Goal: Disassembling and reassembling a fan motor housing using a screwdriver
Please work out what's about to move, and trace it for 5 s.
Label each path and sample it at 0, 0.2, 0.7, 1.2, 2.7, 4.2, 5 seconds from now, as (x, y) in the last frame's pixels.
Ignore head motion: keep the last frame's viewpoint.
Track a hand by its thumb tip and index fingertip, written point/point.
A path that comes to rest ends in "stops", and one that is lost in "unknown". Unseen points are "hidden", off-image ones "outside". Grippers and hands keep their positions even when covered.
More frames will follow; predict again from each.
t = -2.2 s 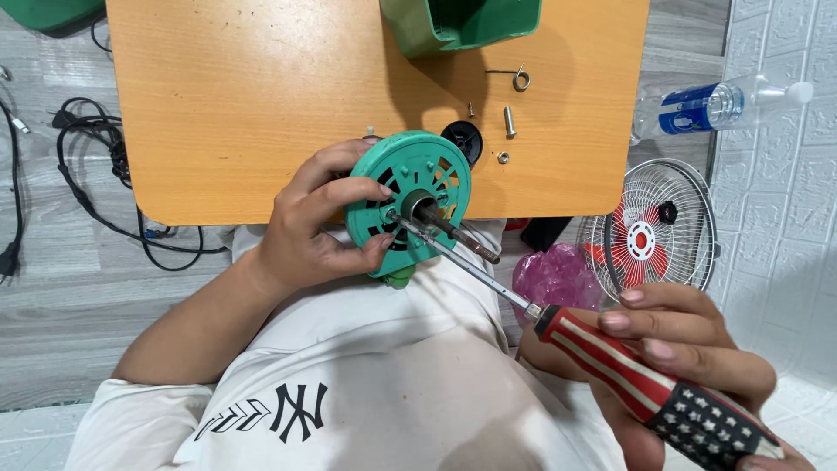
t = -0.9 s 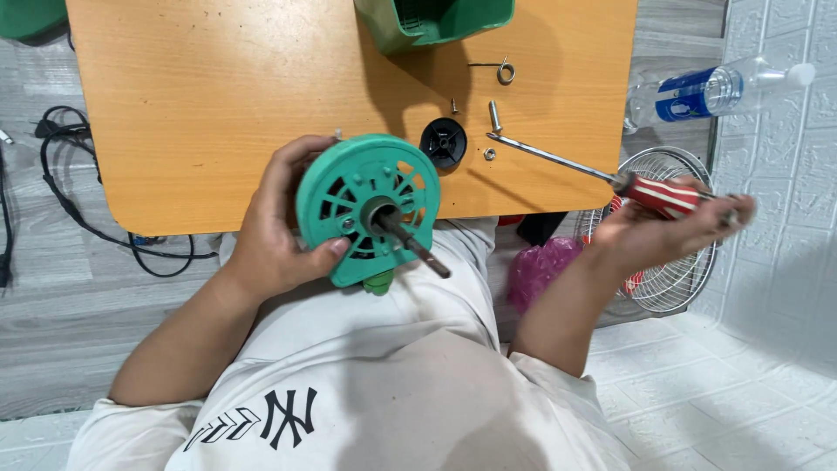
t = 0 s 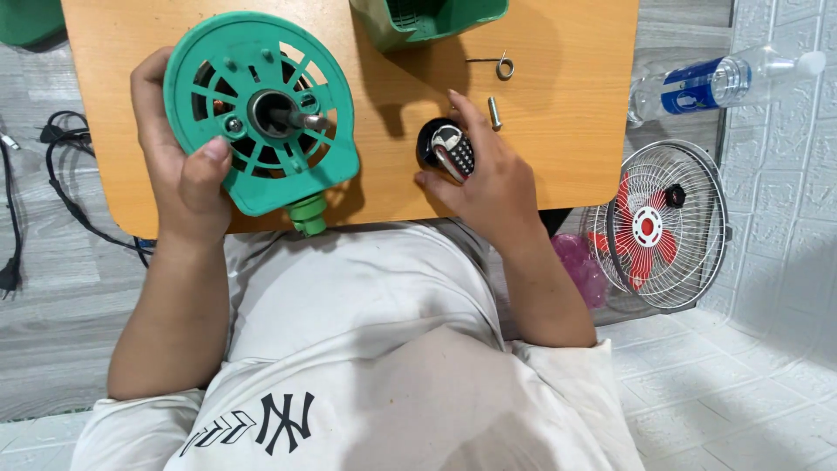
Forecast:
fan motor with teal cover: (262, 115) (253, 117) (257, 113) (256, 114) (258, 114) (277, 128) (277, 128)
screwdriver with American flag handle: (452, 154) (455, 160) (479, 260) (455, 185) (568, 195) (604, 237) (598, 255)
round black plastic cap: (434, 141) (425, 154) (436, 241) (433, 173) (430, 158) stops
small silver screw: hidden hidden hidden hidden hidden (424, 241) (401, 246)
left hand: (219, 146)/(181, 52) (209, 153)/(183, 55) (202, 163)/(192, 56) (200, 168)/(193, 57) (201, 167)/(181, 57) (405, 264)/(386, 221) (393, 259)/(394, 240)
right hand: (418, 186)/(457, 95) (415, 188)/(451, 107) (426, 279)/(453, 199) (427, 203)/(439, 140) (639, 258)/(667, 197) (762, 273)/(740, 203) (764, 286)/(737, 205)

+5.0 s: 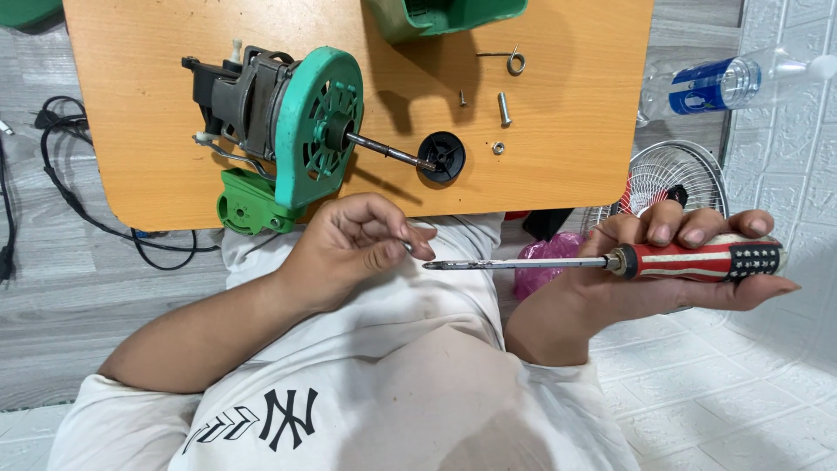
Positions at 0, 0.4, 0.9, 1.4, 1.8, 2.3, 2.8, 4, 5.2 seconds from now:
screwdriver with American flag handle: (609, 262) (601, 259) (579, 296) (578, 317) (583, 310) (586, 315) (559, 268) (578, 208) (552, 242)
small silver screw: (408, 246) (407, 236) (383, 213) (374, 223) (383, 235) (387, 236) (393, 246) (433, 156) (359, 156)
left hand: (399, 259)/(400, 239) (400, 245)/(403, 224) (384, 223)/(380, 209) (361, 226)/(370, 215) (378, 242)/(378, 226) (383, 247)/(369, 232) (385, 262)/(377, 240) (301, 162)/(249, 40) (294, 194)/(174, 114)
right hand: (782, 302)/(757, 217) (769, 322)/(759, 229) (734, 409)/(732, 341) (719, 433)/(732, 368) (738, 420)/(746, 353) (724, 428)/(732, 360) (698, 318)/(672, 265) (688, 244)/(668, 207) (694, 342)/(693, 268)

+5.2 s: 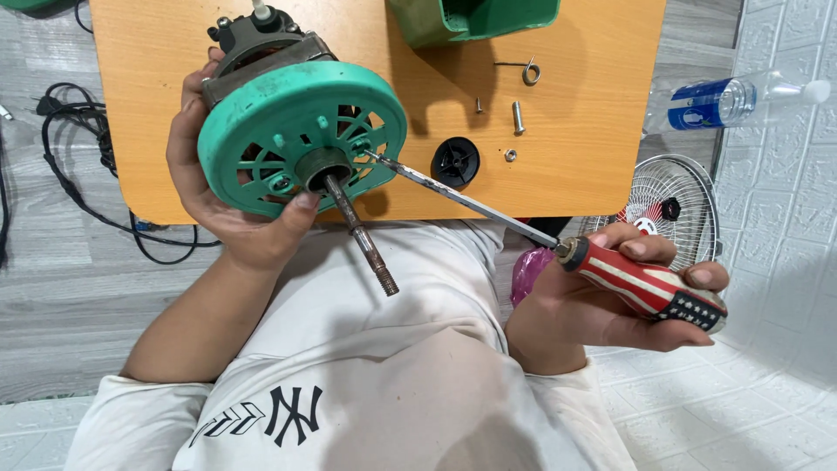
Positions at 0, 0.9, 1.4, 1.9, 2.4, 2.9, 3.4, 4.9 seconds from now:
fan motor with teal cover: (294, 118) (295, 126) (305, 140) (313, 162) (288, 171) (306, 180) (293, 167) (308, 173)
screwdriver with American flag handle: (560, 247) (548, 290) (537, 323) (542, 326) (526, 310) (549, 293) (540, 267) (558, 258)
small silver screw: (371, 154) (372, 158) (378, 166) (387, 181) (361, 191) (378, 187) (361, 168) (384, 176)
left hand: (311, 190)/(201, 104) (321, 202)/(207, 130) (337, 217)/(213, 145) (348, 239)/(233, 160) (325, 242)/(205, 189) (343, 243)/(232, 202) (334, 237)/(218, 191) (351, 239)/(241, 205)
right hand: (696, 348)/(698, 277) (661, 432)/(679, 361) (610, 470)/(656, 432) (582, 440)/(642, 374) (594, 412)/(699, 419) (633, 407)/(731, 382) (643, 377)/(714, 355) (697, 299)/(653, 265)

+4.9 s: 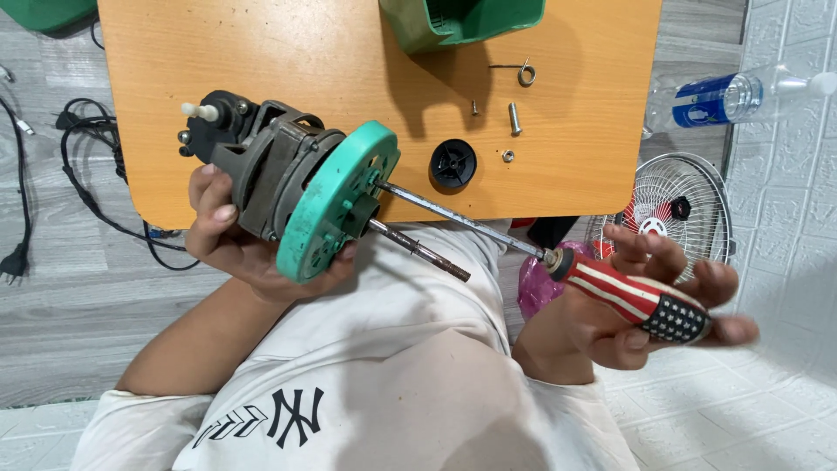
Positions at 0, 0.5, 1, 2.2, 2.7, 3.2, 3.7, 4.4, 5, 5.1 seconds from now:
fan motor with teal cover: (301, 181) (296, 177) (305, 180) (311, 185) (285, 174) (289, 176) (290, 179) (291, 177) (284, 178) (277, 177)
screwdriver with American flag handle: (552, 259) (544, 259) (550, 254) (549, 257) (524, 255) (525, 267) (528, 243) (524, 236) (679, 162) (675, 121)
small silver screw: (378, 182) (374, 174) (380, 178) hidden (357, 173) (360, 175) (363, 179) (359, 176) hidden hidden
left hand: (346, 244)/(236, 213) (343, 239)/(230, 206) (352, 240)/(240, 208) (354, 238)/(245, 217) (330, 239)/(218, 201) (331, 241)/(221, 209) (338, 240)/(223, 213) (334, 239)/(223, 207) (325, 237)/(213, 207) (322, 236)/(207, 202)
right hand: (692, 298)/(645, 264) (650, 310)/(683, 278) (667, 346)/(700, 300) (659, 342)/(683, 297) (586, 318)/(646, 283) (595, 340)/(647, 295) (643, 293)/(624, 254) (643, 293)/(615, 247) (742, 225)/(702, 192) (726, 198)/(702, 168)

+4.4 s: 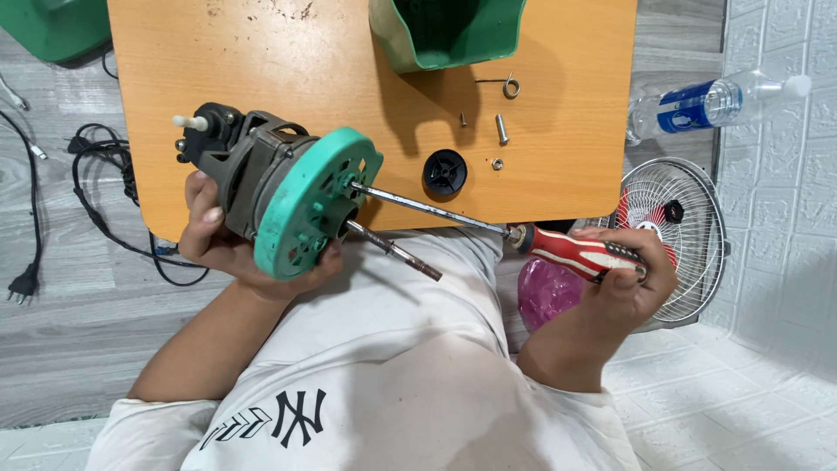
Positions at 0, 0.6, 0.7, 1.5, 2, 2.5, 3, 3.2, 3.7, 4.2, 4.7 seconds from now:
fan motor with teal cover: (288, 186) (281, 188) (275, 187) (274, 187) (279, 189) (316, 193) (321, 198) (319, 201) (335, 174) (334, 175) (346, 196)
screwdriver with American flag handle: (510, 234) (659, 159) (654, 122) (579, 95) stops
left hand: (330, 244)/(224, 215) (322, 243)/(215, 215) (319, 242)/(210, 211) (316, 238)/(206, 203) (321, 257)/(213, 213) (326, 253)/(274, 237) (298, 262)/(298, 244) (316, 249)/(297, 240) (356, 227)/(197, 134) (358, 212)/(241, 119) (334, 201)/(256, 166)
right hand: (627, 285)/(603, 244) (725, 218)/(686, 189) (709, 193)/(686, 166) (572, 152)/(604, 132) (471, 235)/(496, 182) (407, 257)/(390, 250) (394, 252)/(387, 257) (397, 250)/(394, 262) (394, 240)/(384, 249) (390, 241)/(384, 247) (395, 230)/(397, 238)

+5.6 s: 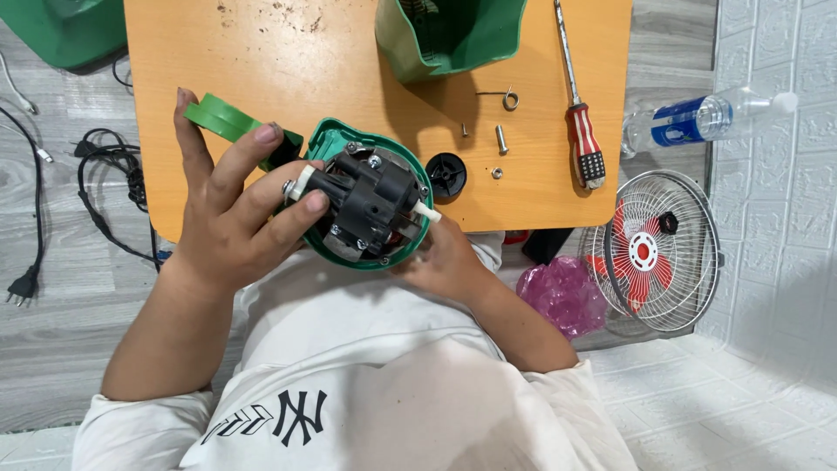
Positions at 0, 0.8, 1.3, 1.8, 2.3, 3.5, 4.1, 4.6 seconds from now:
fan motor with teal cover: (362, 199) (380, 212) (373, 205) (380, 200) (381, 208) (390, 214) (380, 222) (371, 219)
left hand: (334, 181)/(336, 189) (388, 263)/(371, 261) (367, 196)/(235, 169) (350, 284)/(359, 237) (350, 282)/(353, 247) (347, 283)/(345, 139) (339, 281)/(356, 126) (336, 278)/(348, 129)
right hand: (386, 270)/(389, 222) (371, 267)/(414, 162) (364, 265)/(406, 149) (368, 261)/(420, 144) (368, 261)/(421, 156) (377, 262)/(434, 159) (399, 316)/(416, 159) unknown

